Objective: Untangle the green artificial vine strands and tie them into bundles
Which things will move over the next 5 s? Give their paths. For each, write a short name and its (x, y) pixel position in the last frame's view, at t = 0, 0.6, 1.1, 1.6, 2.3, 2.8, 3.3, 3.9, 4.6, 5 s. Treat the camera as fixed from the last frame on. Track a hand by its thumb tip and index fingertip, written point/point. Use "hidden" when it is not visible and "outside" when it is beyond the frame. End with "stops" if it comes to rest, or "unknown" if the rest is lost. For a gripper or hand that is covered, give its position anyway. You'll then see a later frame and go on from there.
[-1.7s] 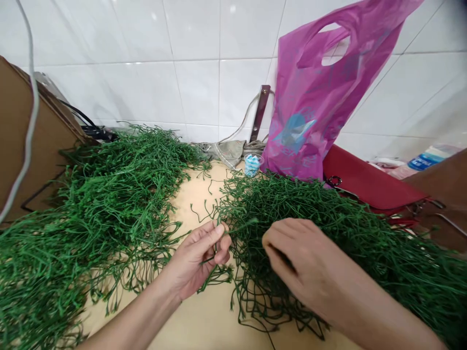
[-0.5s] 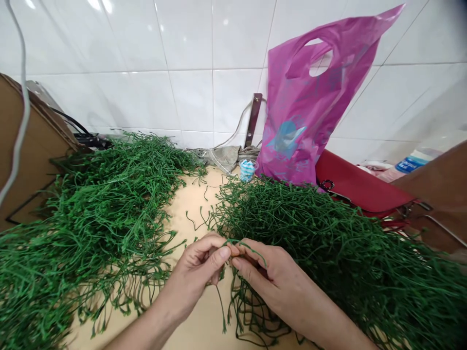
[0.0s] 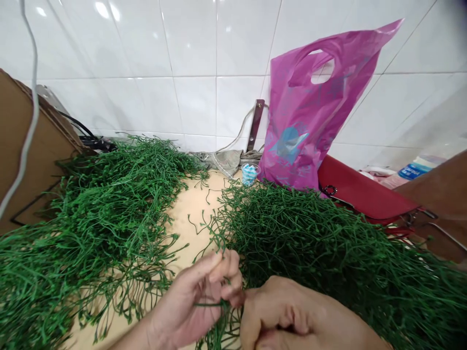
green artificial vine sprig: (221, 303) (217, 261) (233, 182) (274, 180) (254, 181) (262, 173) (252, 162) (275, 170) (280, 157) (276, 165)
left hand: (223, 254)/(213, 288) (211, 221)/(221, 223) (219, 149)/(239, 146) (278, 178)/(283, 158) (259, 149)/(265, 144) (244, 168)/(249, 170) (247, 147)/(236, 164) (260, 180)/(268, 173) (280, 163)/(269, 171) (269, 175)/(283, 166)
right hand: (247, 349)/outside (264, 272)/(254, 241) (242, 233)/(252, 262) (275, 193)/(269, 206) (278, 186)/(272, 181) (310, 165)/(290, 180) (296, 175)/(302, 150) (309, 164)/(300, 170) (294, 172)/(281, 163) (282, 173)/(267, 174)

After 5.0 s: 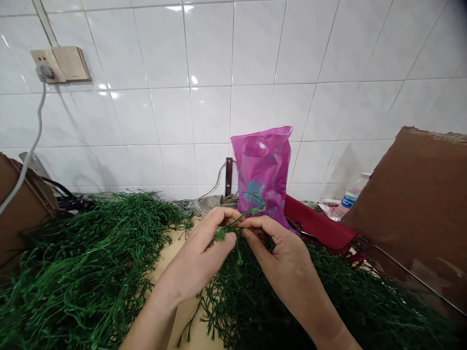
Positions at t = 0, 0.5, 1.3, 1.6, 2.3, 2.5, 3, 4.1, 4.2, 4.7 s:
green artificial vine sprig: (240, 222) (235, 226) (230, 228) (234, 228) (236, 236) (231, 234) (218, 237) (240, 225) (240, 225) (242, 242)
left hand: (235, 231)/(244, 222) (232, 212)/(236, 225) (231, 206)/(232, 216) (235, 213)/(237, 224) (233, 211)/(237, 230) (229, 209)/(232, 228) (224, 205)/(226, 228) (242, 221)/(243, 221) (242, 223)/(244, 222) (237, 217)/(234, 214)
right hand: (245, 227)/(236, 228) (243, 228)/(235, 234) (270, 217)/(260, 220) (241, 231)/(238, 231) (256, 228)/(243, 235) (246, 231)/(239, 242) (278, 214)/(275, 228) (245, 222)/(241, 240) (237, 232)/(238, 241) (250, 236)/(253, 243)

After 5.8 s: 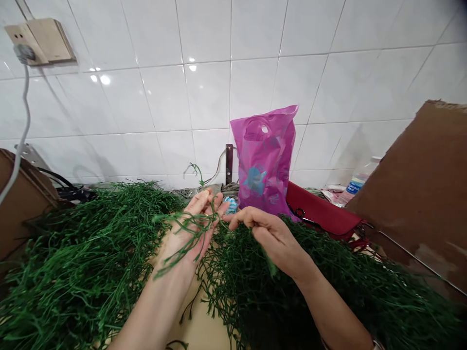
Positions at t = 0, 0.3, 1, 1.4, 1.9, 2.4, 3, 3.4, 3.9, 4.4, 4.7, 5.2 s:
green artificial vine sprig: (204, 220) (210, 208) (234, 211) (237, 209) (244, 220) (226, 217) (224, 213) (247, 208) (243, 209) (245, 208) (256, 208) (262, 215)
left hand: (210, 195)/(211, 193) (222, 188)/(218, 197) (242, 223)/(238, 228) (241, 218)/(241, 217) (251, 227)/(247, 240) (243, 212)/(254, 208) (229, 198)/(249, 196) (241, 213)/(241, 216) (236, 208)/(236, 214) (240, 212)/(239, 217) (244, 215)/(245, 217) (247, 221)/(249, 223)
right hand: (252, 229)/(256, 235) (257, 211)/(256, 212) (244, 221)/(238, 220) (246, 215)/(240, 216) (253, 229)/(248, 234) (282, 214)/(271, 213) (229, 229)/(226, 225) (239, 217)/(239, 220) (244, 215)/(245, 218) (240, 219)/(239, 217) (240, 219)/(242, 220) (244, 216)/(245, 220)

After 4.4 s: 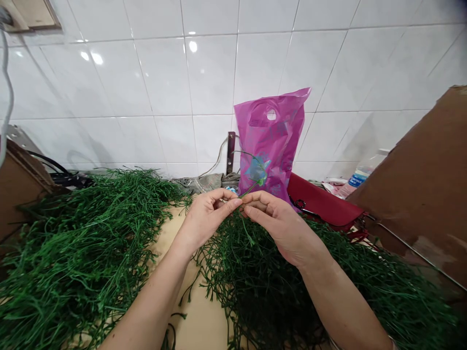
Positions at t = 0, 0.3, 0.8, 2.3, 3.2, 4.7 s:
green artificial vine sprig: (247, 196) (259, 197) (263, 205) (239, 217) (220, 201) (230, 198)
left hand: (241, 201)/(240, 206) (245, 204)/(246, 206) (248, 210)/(250, 212) (258, 218)/(250, 228) (253, 202)/(247, 195) (249, 200)/(255, 201)
right hand: (242, 207)/(240, 206) (242, 208)/(243, 209) (245, 205)/(246, 209) (254, 206)/(250, 215) (262, 201)/(253, 204) (254, 202)/(248, 203)

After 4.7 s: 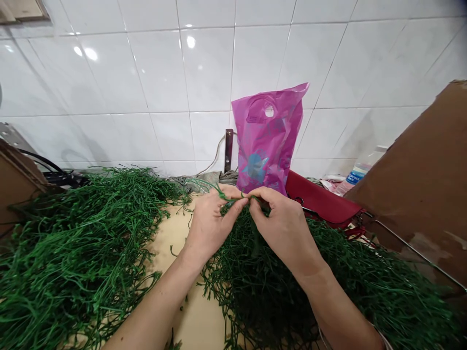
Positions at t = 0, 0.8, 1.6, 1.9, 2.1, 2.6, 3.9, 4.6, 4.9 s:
green artificial vine sprig: (226, 196) (245, 216) (234, 212) (229, 202) (212, 216) (218, 200) (252, 205) (259, 222) (241, 233)
left hand: (245, 198)/(252, 199) (241, 190)/(240, 204) (241, 192)/(238, 207) (236, 187)/(236, 199) (234, 186)/(230, 197) (227, 184)/(229, 185) (238, 208)/(230, 206) (239, 211)/(232, 209) (236, 213)/(232, 211)
right hand: (251, 200)/(244, 201) (243, 212)/(241, 209) (235, 205)/(229, 204) (232, 204)/(232, 217) (228, 217)/(235, 235) (263, 234)/(267, 237) (245, 198)/(240, 208) (237, 206)/(240, 211) (235, 207)/(237, 210)

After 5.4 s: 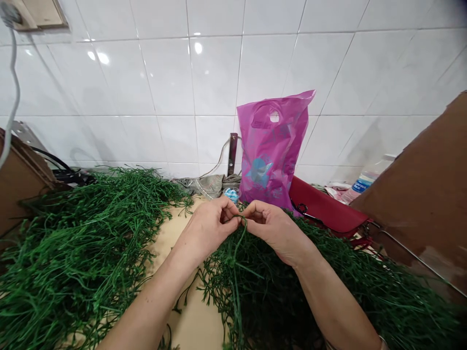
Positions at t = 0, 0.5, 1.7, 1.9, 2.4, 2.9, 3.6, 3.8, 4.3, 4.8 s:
green artificial vine sprig: (241, 238) (243, 239) (256, 237) (256, 221) (238, 217) (204, 345) outside outside outside outside
left hand: (237, 221)/(238, 221) (251, 215)/(238, 214) (242, 219)/(240, 218) (248, 215)/(242, 214) (248, 198)/(241, 217) unknown
right hand: (241, 222)/(243, 221) (267, 212)/(266, 214) (238, 220)/(242, 225) (244, 214)/(245, 226) (245, 221)/(254, 238) outside unknown

